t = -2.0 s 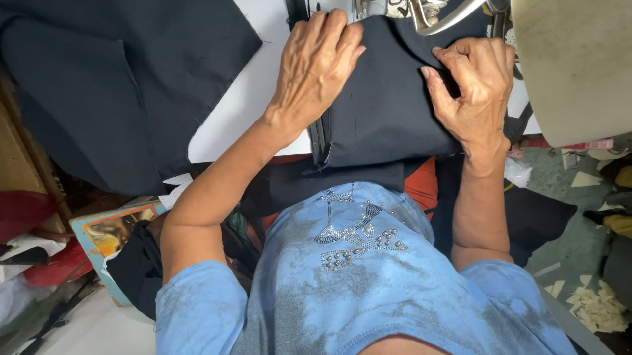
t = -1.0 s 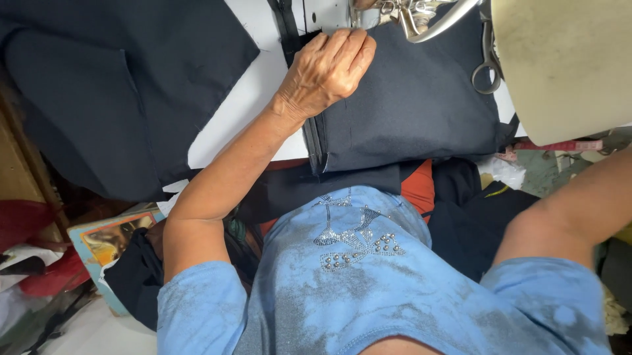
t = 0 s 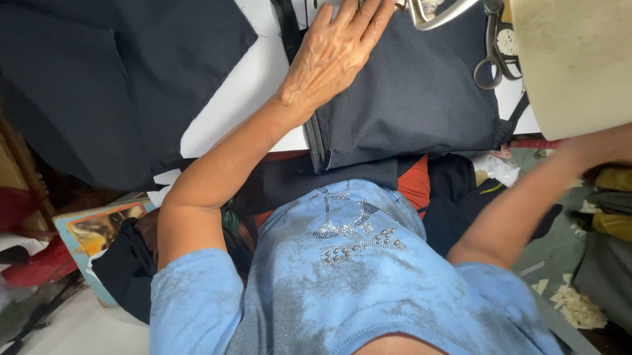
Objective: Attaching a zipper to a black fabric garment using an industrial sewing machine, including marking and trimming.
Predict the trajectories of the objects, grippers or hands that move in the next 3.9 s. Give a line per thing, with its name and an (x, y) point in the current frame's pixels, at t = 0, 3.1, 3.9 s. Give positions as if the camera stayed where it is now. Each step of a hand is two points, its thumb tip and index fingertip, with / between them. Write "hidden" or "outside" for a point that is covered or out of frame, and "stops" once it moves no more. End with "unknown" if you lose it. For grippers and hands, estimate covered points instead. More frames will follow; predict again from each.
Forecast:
black fabric panel with zipper: (407, 94) (421, 69) (421, 69)
plain black fabric panel: (117, 81) (236, 147) (202, 173)
left hand: (365, 25)/outside (252, 35)/(254, 22) (194, 78)/(206, 79)
right hand: outside/(626, 122) (311, 112)/(328, 43) (273, 103)/(282, 53)

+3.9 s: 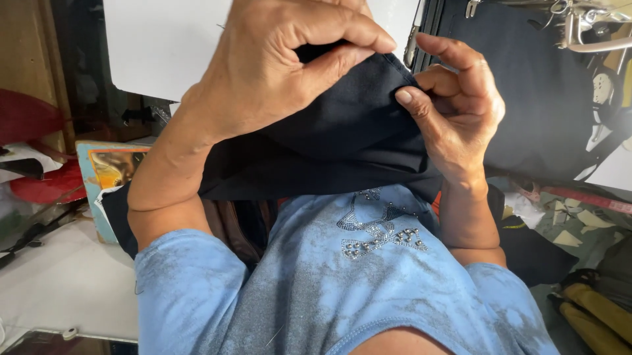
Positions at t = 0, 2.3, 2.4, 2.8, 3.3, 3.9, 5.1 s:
plain black fabric panel: (326, 138) (312, 136) (310, 137) (311, 137) (307, 140) (305, 146) (324, 157)
left hand: (373, 42)/(391, 46) (365, 88)/(366, 48) (362, 81)/(386, 29) (356, 80)/(360, 77) (333, 86)/(337, 69) (331, 88)/(329, 76) (321, 116)/(326, 108)
right hand: (398, 88)/(429, 41) (386, 96)/(386, 93) (386, 97)/(388, 95) (373, 86)/(380, 75) (362, 91)/(370, 77) (346, 104)/(359, 85) (364, 105)/(363, 102)

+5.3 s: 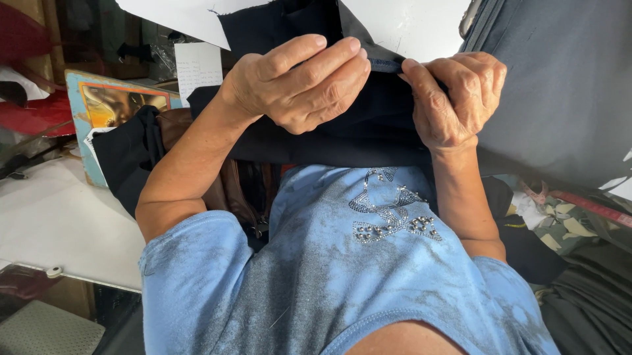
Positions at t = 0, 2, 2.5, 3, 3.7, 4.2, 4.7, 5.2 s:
black fabric panel with zipper: (558, 91) (572, 103) (571, 105) (570, 107) (570, 111) (564, 112) (563, 117) (569, 118)
plain black fabric panel: (351, 126) (408, 41) (412, 45) (391, 49) (404, 62) (398, 59) (404, 48) (414, 45)
right hand: (411, 64)/(408, 61) outside outside (519, 0)/(508, 4) outside/(505, 1) outside outside outside

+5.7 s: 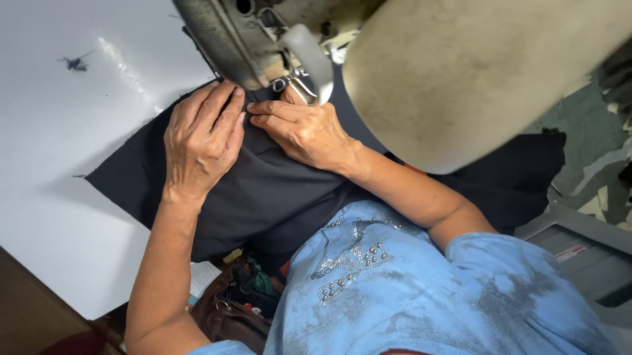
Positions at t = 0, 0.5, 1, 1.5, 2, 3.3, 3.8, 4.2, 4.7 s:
black fabric panel with zipper: (360, 123) (365, 122) (375, 112) (374, 113) (384, 110) (394, 108) stops
plain black fabric panel: (252, 192) (250, 197) (243, 201) (237, 207) (248, 206) (260, 205) stops
left hand: (238, 106)/(240, 91) (242, 116)/(244, 97) (244, 127)/(243, 100) (244, 127)/(241, 104) (267, 131)/(266, 106) (285, 140)/(285, 114) stops
right hand: (261, 118)/(255, 117) (261, 123)/(252, 119) (262, 128)/(252, 121) (261, 142)/(252, 114) (280, 140)/(276, 121) (292, 113)/(277, 98) (293, 111)/(276, 98) (297, 108)/(285, 104) (299, 109)/(281, 102)

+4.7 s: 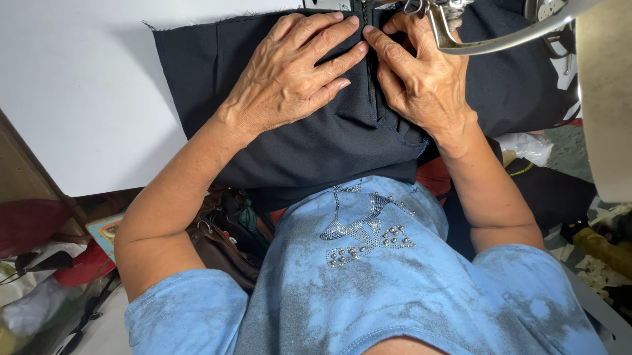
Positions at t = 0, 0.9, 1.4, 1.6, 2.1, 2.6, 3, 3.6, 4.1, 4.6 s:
black fabric panel with zipper: (499, 89) (501, 82) (513, 80) (516, 80) (514, 79) (516, 83) (518, 83) (518, 84) (513, 89) (510, 85)
plain black fabric panel: (294, 141) (293, 130) stops
left hand: (346, 78)/(364, 45) (347, 56)/(366, 21) stops
right hand: (383, 44)/(368, 26) (383, 23)/(373, 0) (386, 7)/(398, 7) outside outside outside/(421, 4) outside/(420, 5) outside/(418, 4) outside outside

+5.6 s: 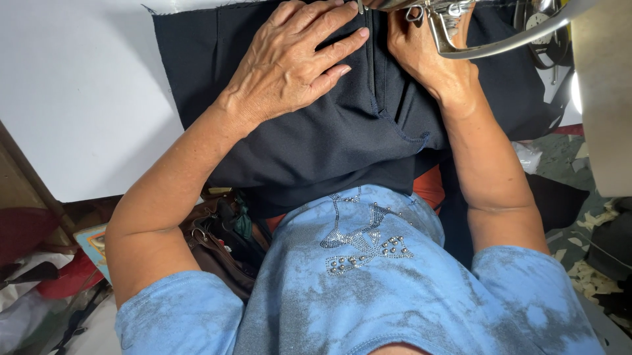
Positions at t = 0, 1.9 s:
black fabric panel with zipper: (499, 89) (482, 90)
right hand: outside/(403, 12) (625, 132)/outside

